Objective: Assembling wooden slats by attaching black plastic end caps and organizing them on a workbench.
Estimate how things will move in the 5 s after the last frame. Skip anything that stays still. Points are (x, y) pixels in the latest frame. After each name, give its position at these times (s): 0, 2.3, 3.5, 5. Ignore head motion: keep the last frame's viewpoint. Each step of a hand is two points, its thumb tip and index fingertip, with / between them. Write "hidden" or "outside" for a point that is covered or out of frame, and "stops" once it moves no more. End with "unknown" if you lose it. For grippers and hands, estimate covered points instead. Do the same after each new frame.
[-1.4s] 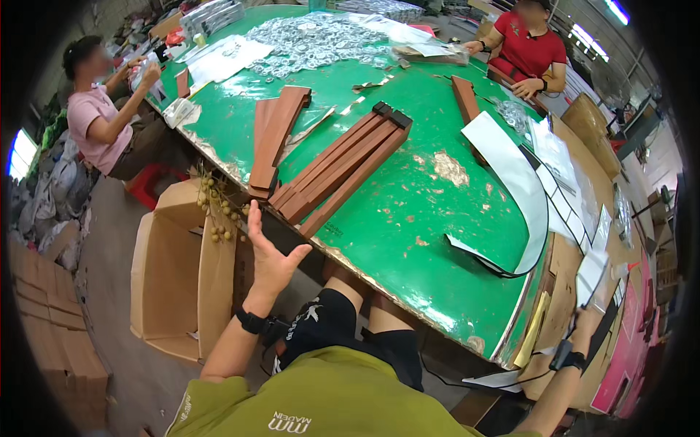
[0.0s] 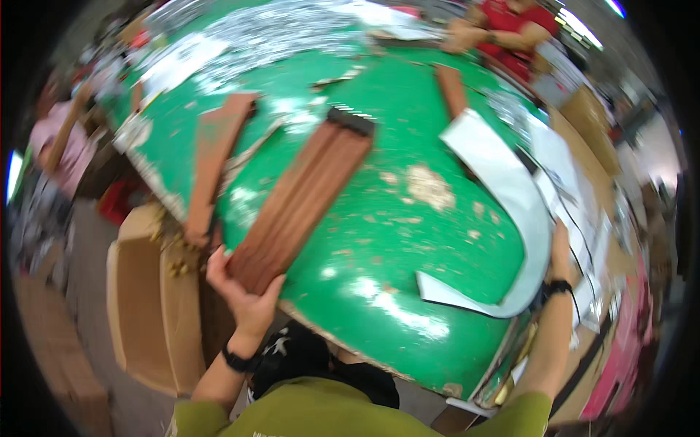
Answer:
brown wooden slat: (319, 208) (316, 230) stops
brown wooden slat: (308, 202) hidden (304, 227) (304, 227)
brown wooden slat: (300, 198) hidden (295, 222) (295, 222)
pair of brown wooden slats: (287, 191) (281, 216) stops
white backing strip with black pads: (569, 224) (282, 280) (396, 252) (361, 295)
small black adhesive pad: hidden hidden (331, 293) (349, 330)
left hand: (278, 278)/(219, 249) (267, 343)/(271, 342) (337, 332)/(331, 313) (340, 334)/(342, 324)
right hand: (554, 227)/(554, 217) (305, 371)/(280, 363) (340, 298)/(340, 291) (575, 427)/(588, 401)

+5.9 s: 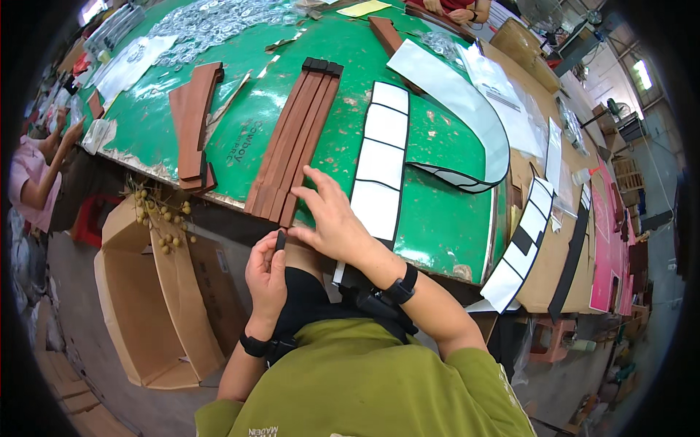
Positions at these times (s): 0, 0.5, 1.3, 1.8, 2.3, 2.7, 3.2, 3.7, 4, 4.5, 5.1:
brown wooden slat: (312, 147) (328, 145) (325, 150) stops
small black adhesive pad: (281, 239) (283, 227) (291, 227) (291, 226) (290, 226) (292, 225) (291, 227) (287, 231) (285, 231) (288, 225) (289, 226)
left hand: (280, 252)/(278, 240) (281, 241)/(273, 232) (286, 240)/(276, 235) (284, 239)/(277, 235) (286, 239)/(277, 234) (289, 240)/(278, 235) (288, 239)/(278, 236) (292, 243)/(279, 233) (291, 244)/(277, 229) (286, 233)/(276, 229) (289, 235)/(278, 231)
right hand: (297, 229)/(301, 187) (293, 250)/(295, 202) (292, 249)/(295, 191) (292, 248)/(295, 193) (293, 249)/(295, 193) (295, 249)/(296, 194) (294, 248)/(296, 194) (293, 247)/(283, 210) (293, 248)/(283, 210) (294, 246)/(300, 184) (293, 245)/(297, 189)

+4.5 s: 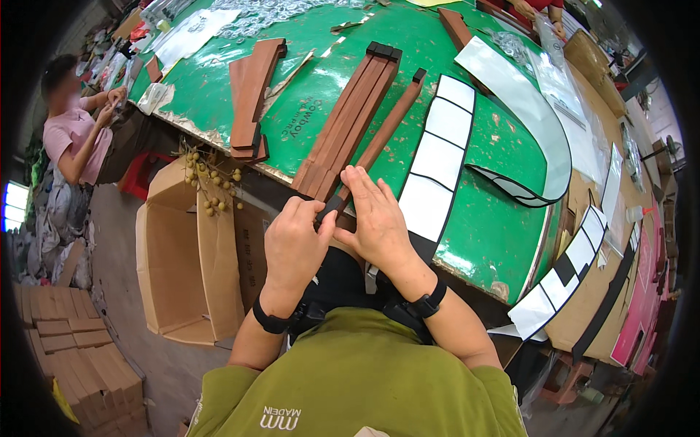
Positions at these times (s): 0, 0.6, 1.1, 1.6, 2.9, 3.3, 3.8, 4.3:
brown wooden slat: (380, 141) (380, 140) (380, 139) hidden (388, 132) (391, 133) (412, 129) (412, 129)
small black adhesive pad: (330, 209) (332, 210) (332, 210) (333, 211) (337, 203) (347, 193) (379, 194) (379, 194)
left hand: (329, 215)/(319, 210) (331, 218)/(321, 212) (330, 218)/(320, 215) (331, 223)/(321, 208) (336, 219)/(326, 213) (348, 204)/(337, 199) (371, 210)/(358, 196) (385, 253)/(391, 235)

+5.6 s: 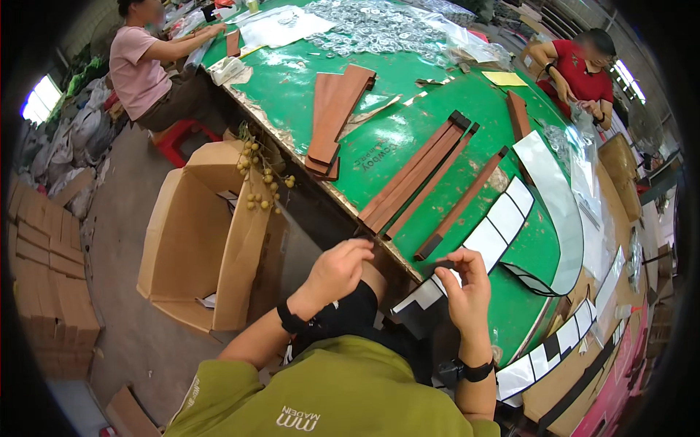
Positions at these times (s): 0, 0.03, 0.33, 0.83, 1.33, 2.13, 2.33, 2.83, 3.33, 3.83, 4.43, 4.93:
small black adhesive pad: (441, 267) (438, 266) (419, 251) (398, 252) (394, 247) (393, 221) (392, 221) (392, 222) (400, 224) (397, 224) (391, 225) (391, 221)
left hand: (361, 264)/(370, 259) (360, 260)/(369, 254) (357, 246)/(365, 241) (372, 257)/(377, 244) (390, 259)/(387, 243) (389, 233)/(381, 224) (389, 232)/(380, 224) (388, 233)/(380, 224) (394, 234)/(386, 226) (394, 239)/(385, 227) (388, 240)/(377, 228) (386, 233)/(375, 226)
right hand: (438, 273)/(450, 261) (435, 270)/(446, 257) (420, 255)/(429, 237) (407, 257)/(414, 226) (409, 253)/(413, 222) (418, 220)/(412, 205) (418, 222)/(412, 206) (415, 223)/(411, 207) (410, 229)/(399, 207) (409, 231)/(400, 208) (405, 230)/(409, 199) (405, 228)/(410, 199)

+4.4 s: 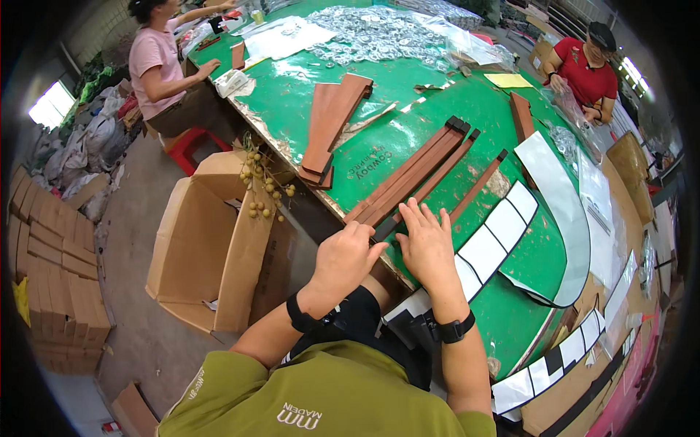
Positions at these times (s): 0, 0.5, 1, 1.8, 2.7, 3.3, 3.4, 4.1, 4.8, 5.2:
small black adhesive pad: hidden hidden hidden hidden hidden (461, 291) (460, 290) (371, 252) (351, 235) (352, 227)
left hand: (382, 246)/(370, 234) (381, 239)/(370, 231) (383, 242)/(374, 227) (422, 305)/(438, 287) (432, 300)/(444, 280) (438, 303)/(448, 280) (437, 302)/(446, 280) (367, 262)/(361, 248) (349, 244)/(345, 236) (352, 237)/(347, 227)
right hand: (401, 236)/(405, 204) (401, 234)/(406, 205) (448, 254)/(458, 229) (441, 315)/(439, 295) (451, 301)/(455, 301) (465, 291)/(470, 284) (462, 292)/(467, 285) (399, 276)/(403, 235) (368, 252)/(385, 203) (374, 245)/(393, 201)

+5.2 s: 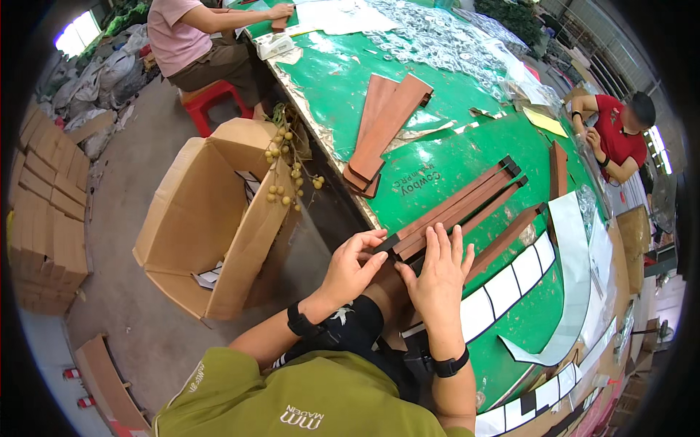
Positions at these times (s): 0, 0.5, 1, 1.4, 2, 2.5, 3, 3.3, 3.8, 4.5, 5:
small black adhesive pad: (385, 245) (400, 257) (417, 256) stops
left hand: (383, 255)/(379, 243) (396, 266)/(390, 256) (415, 268)/(406, 254) (406, 266)/(399, 252) (406, 267)/(397, 254) (406, 267)/(395, 254) (407, 265)/(398, 254) (408, 265)/(401, 255) (408, 272)/(397, 256) (407, 263)/(398, 255) (408, 271)/(401, 256)
right hand: (402, 267)/(434, 229) (410, 276)/(433, 245) (426, 279)/(449, 239) (421, 275)/(441, 237) (418, 274)/(437, 236) (418, 274)/(437, 237) (418, 272)/(436, 236) (419, 272)/(433, 236) (419, 270)/(421, 236) (420, 271)/(423, 234) (422, 278)/(437, 239)

